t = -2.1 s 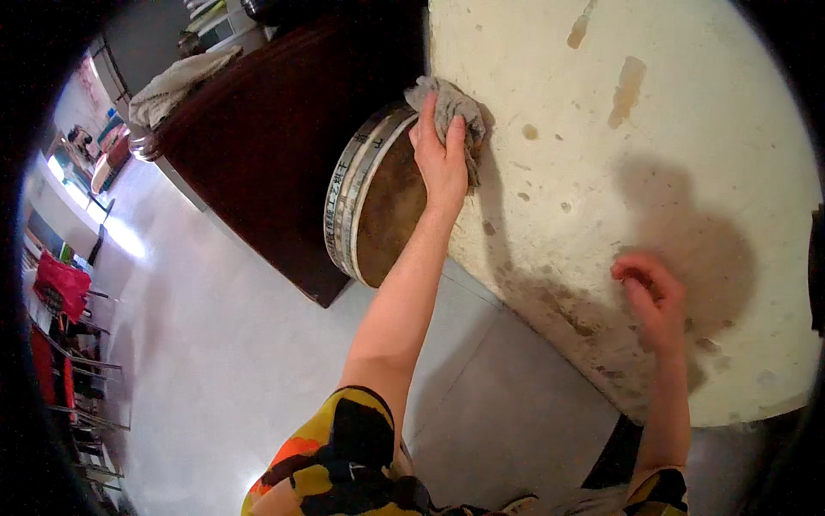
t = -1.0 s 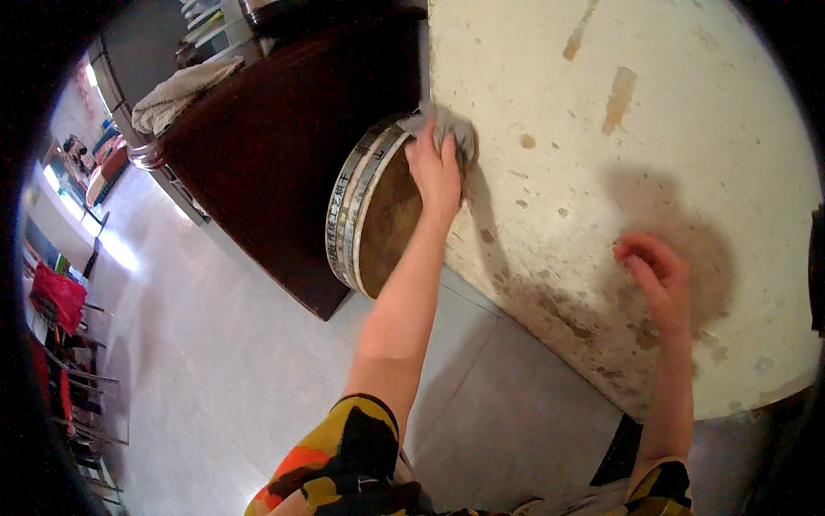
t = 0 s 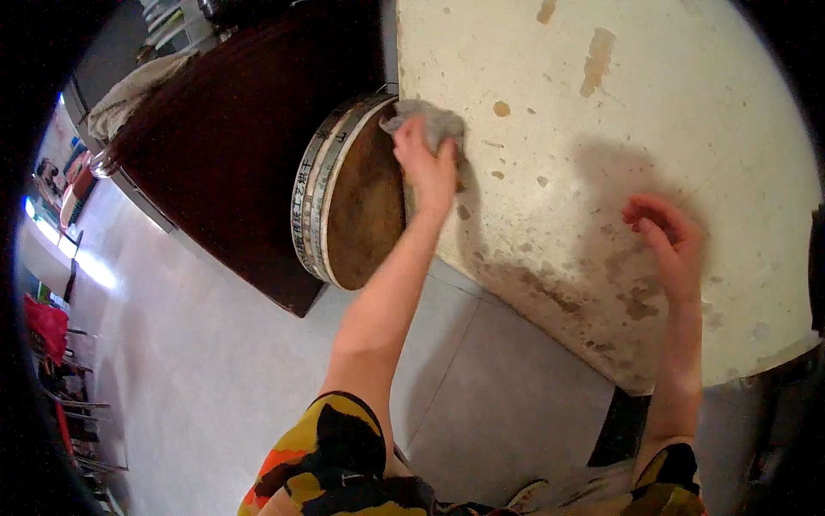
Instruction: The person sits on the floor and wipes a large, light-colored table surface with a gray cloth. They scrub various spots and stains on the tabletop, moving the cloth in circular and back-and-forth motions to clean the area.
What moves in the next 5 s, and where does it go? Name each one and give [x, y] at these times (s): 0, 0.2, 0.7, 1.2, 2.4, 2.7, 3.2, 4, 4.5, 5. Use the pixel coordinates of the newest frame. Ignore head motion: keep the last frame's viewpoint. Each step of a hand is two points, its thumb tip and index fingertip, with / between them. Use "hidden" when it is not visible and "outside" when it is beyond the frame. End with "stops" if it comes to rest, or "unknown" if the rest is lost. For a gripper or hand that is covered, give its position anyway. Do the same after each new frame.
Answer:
gray cloth: [428, 129] [522, 154] [507, 107] [508, 105] [604, 166] [583, 138] [457, 132] [581, 199] [534, 172] [470, 155]
left hand: [447, 141]/[418, 112] [539, 192]/[560, 151] [567, 145]/[575, 91] [556, 135]/[557, 81] [608, 199]/[647, 178] [631, 184]/[658, 158] [472, 140]/[440, 105] [583, 225]/[620, 200] [554, 201]/[568, 158] [486, 163]/[461, 126]
right hand: [643, 220]/[635, 199] [641, 219]/[631, 198] [650, 217]/[640, 196] [681, 204]/[671, 188] [693, 199]/[683, 184] [704, 198]/[694, 182] [713, 201]/[704, 186] [699, 200]/[691, 187] stops

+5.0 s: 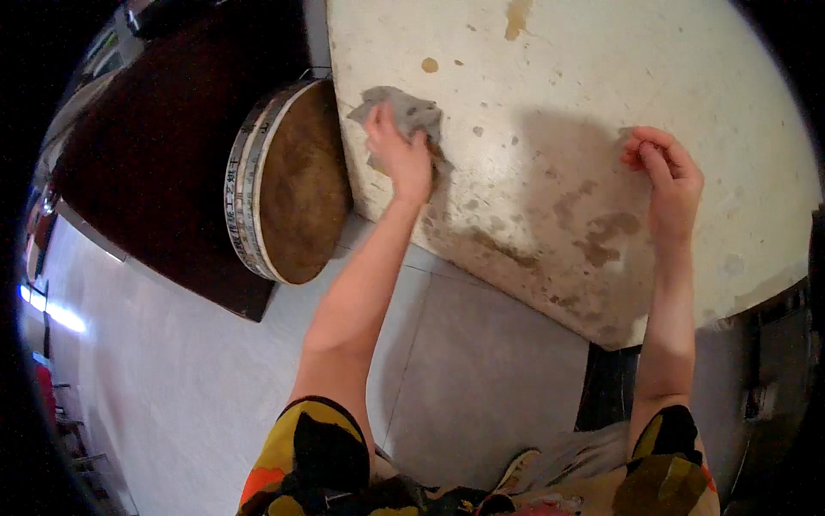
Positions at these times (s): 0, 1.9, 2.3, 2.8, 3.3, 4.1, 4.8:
gray cloth: [402, 126] [372, 179] [390, 133] [402, 115] [424, 155] [436, 123] [482, 176]
left hand: [420, 132]/[390, 98] [381, 155]/[357, 149] [412, 120]/[376, 94] [438, 128]/[408, 96] [429, 149]/[406, 130] [473, 138]/[460, 105] [501, 203]/[520, 183]
right hand: [648, 142]/[637, 129] [592, 154]/[579, 146] [597, 160]/[585, 150] [591, 155]/[578, 148] [591, 154]/[577, 145] [600, 155]/[587, 145] [594, 151]/[580, 142]

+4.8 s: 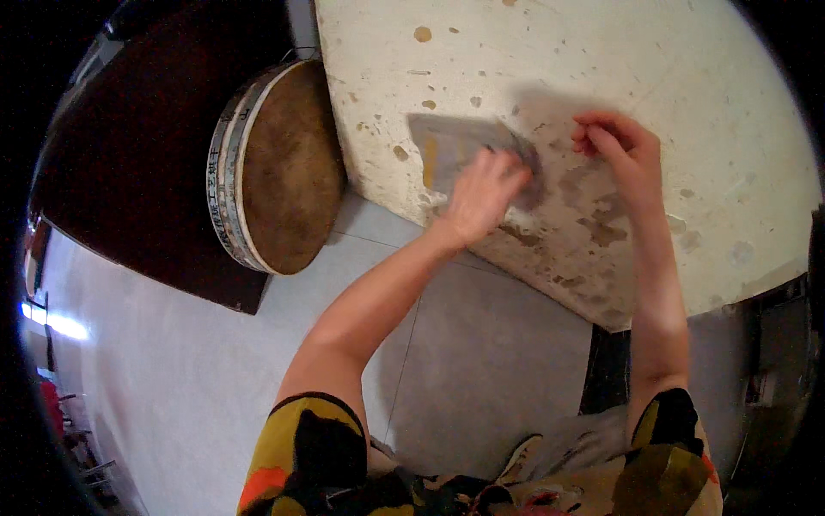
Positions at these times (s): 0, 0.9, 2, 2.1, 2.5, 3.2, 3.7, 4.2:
gray cloth: [472, 154] [459, 113] [414, 139] [402, 133] [402, 169] [399, 133] [376, 145] [361, 161]
left hand: [494, 181]/[514, 160] [481, 132]/[475, 97] [434, 134]/[401, 117] [429, 131]/[393, 110] [414, 153]/[396, 153] [428, 134]/[392, 116] [389, 133]/[366, 128] [364, 143]/[348, 140]
right hand: [594, 126]/[579, 116] [679, 164]/[668, 152] [650, 296]/[640, 289] [643, 291]/[635, 287] [639, 291]/[630, 288] [630, 292]/[622, 288] [629, 294]/[621, 288] [618, 292]/[610, 286]

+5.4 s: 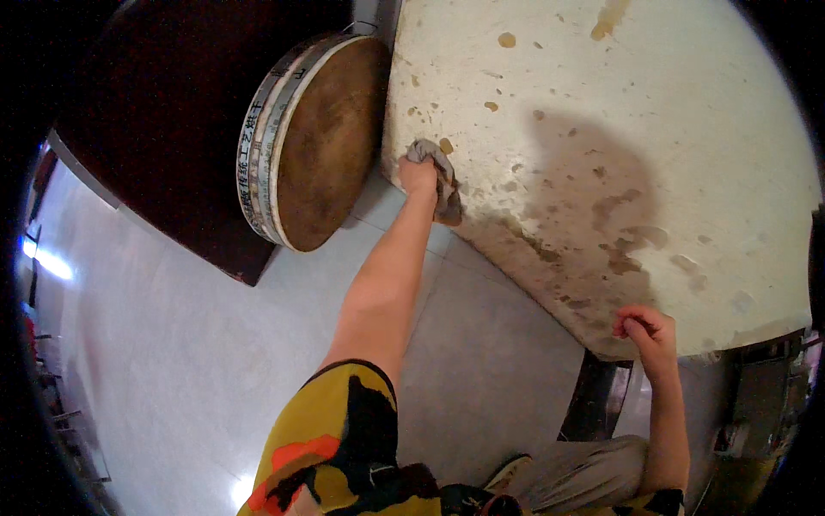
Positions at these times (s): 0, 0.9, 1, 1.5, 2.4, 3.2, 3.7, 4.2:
gray cloth: [436, 170] [437, 137] [429, 160] [469, 151] [466, 195] [481, 207] [403, 178] [483, 218]
left hand: [433, 150]/[409, 144] [453, 138]/[432, 120] [443, 152]/[422, 140] [490, 154]/[462, 131] [477, 190]/[458, 178] [488, 201]/[466, 191] [414, 169]/[413, 168] [473, 212]/[459, 201]
right hand: [629, 319]/[621, 313] [627, 318]/[619, 312] [624, 317]/[617, 311] [627, 317]/[619, 311] [630, 323]/[621, 313] [625, 321]/[616, 315] [635, 334]/[628, 328] [616, 319]/[608, 313]

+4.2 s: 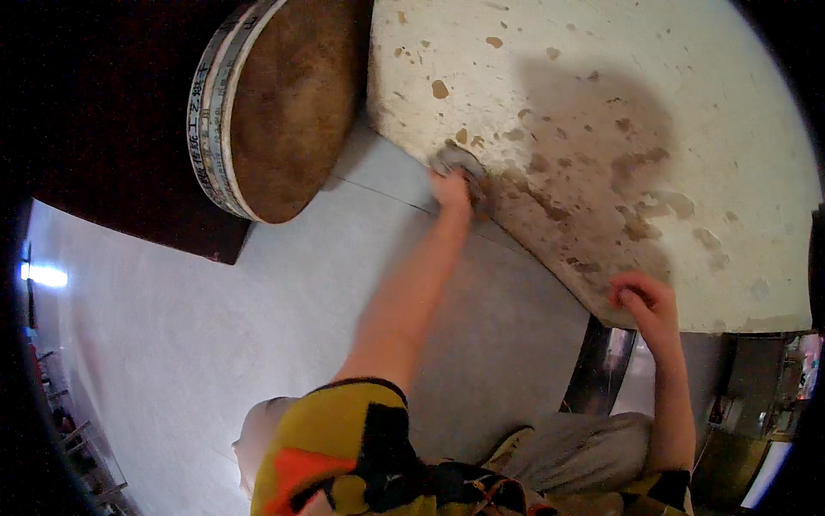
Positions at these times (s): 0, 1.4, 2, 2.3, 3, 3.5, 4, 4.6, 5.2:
gray cloth: [459, 168] [396, 160] [379, 125] [457, 199] [478, 167] [440, 126] [432, 125] [480, 112] [480, 129]
left hand: [447, 161]/[430, 150] [404, 154]/[393, 147] [376, 116]/[359, 112] [486, 191]/[450, 182] [492, 168]/[466, 147] [451, 128]/[433, 112] [439, 123]/[418, 105] [479, 119]/[462, 93] [485, 129]/[459, 111]
right hand: [619, 288]/[611, 280] [623, 302]/[615, 296] [618, 302]/[609, 294] [612, 296]/[604, 288] [620, 304]/[612, 294] [629, 313]/[621, 304] stops

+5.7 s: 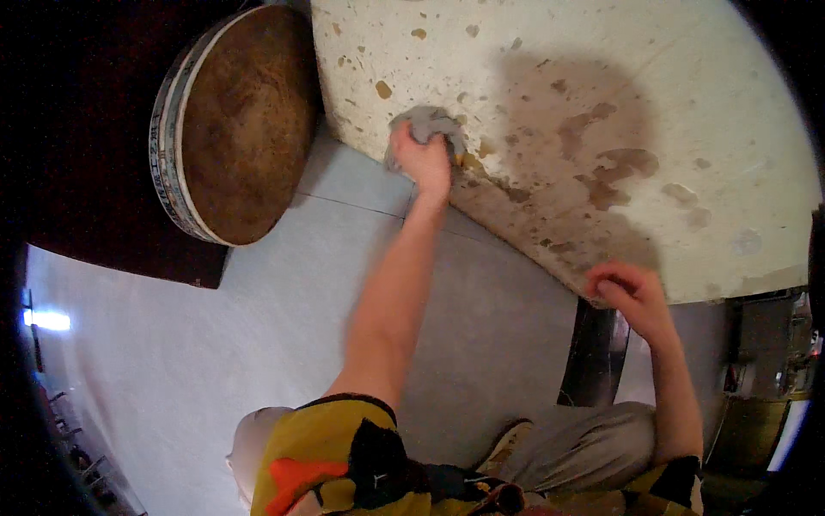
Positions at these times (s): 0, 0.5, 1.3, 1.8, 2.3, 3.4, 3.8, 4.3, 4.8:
gray cloth: [428, 133] [415, 133] [402, 148] [408, 118] [442, 102] [415, 97] [448, 104] [423, 79] [385, 72]
left hand: [423, 132]/[399, 117] [417, 130]/[393, 118] [408, 146]/[393, 127] [419, 124]/[405, 105] [454, 109]/[443, 87] [418, 90]/[400, 71] [478, 112]/[472, 85] [428, 74]/[408, 55] [376, 64]/[361, 48]

